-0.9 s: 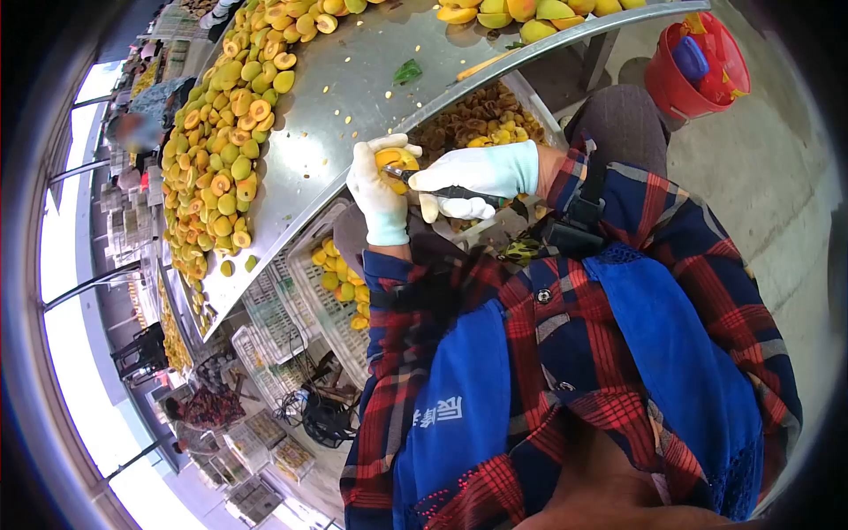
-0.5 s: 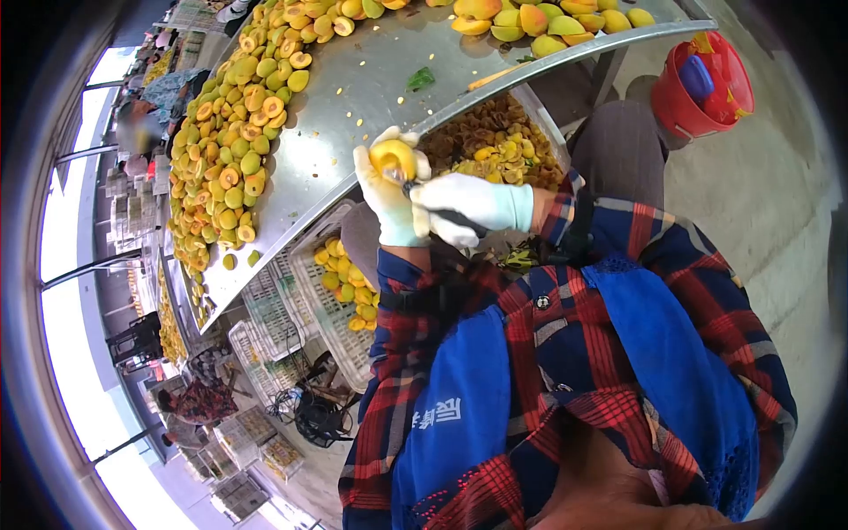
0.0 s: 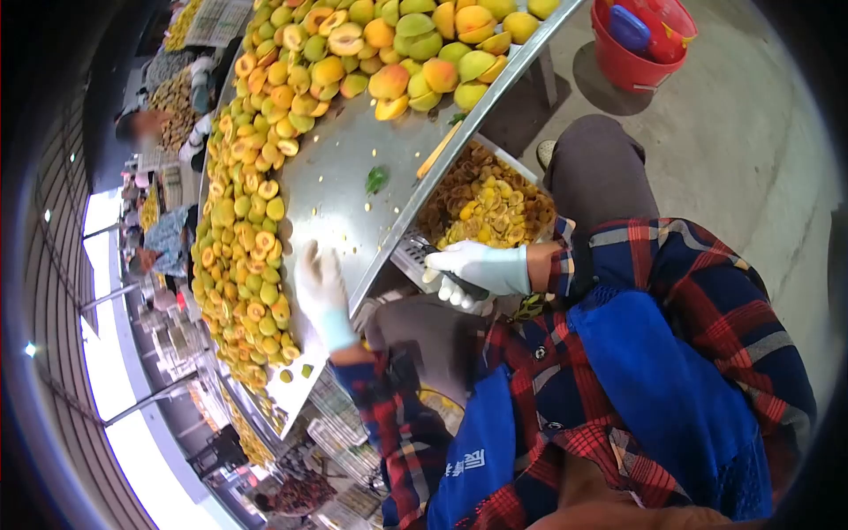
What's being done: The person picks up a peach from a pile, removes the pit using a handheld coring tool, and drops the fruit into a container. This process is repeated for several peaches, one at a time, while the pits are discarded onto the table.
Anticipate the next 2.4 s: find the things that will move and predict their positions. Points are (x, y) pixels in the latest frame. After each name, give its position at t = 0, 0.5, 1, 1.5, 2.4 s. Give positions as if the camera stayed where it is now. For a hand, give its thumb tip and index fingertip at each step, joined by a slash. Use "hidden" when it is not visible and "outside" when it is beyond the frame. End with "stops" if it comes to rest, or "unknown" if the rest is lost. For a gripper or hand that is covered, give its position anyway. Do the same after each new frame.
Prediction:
black-handled coring tool: (444, 269) (445, 244) (407, 227) (408, 241) (449, 258)
yellow peach half: (391, 107) (398, 117) (374, 218) (385, 234) (340, 351)
left hand: (327, 248)/(311, 241) (406, 107)/(382, 109) (349, 218)/(361, 195) (346, 237)/(365, 214) (319, 312)/(318, 320)
right hand: (428, 260)/(428, 279) (433, 225)/(433, 246) (416, 252)/(416, 245) (409, 256)/(429, 267) (459, 270)/(467, 255)

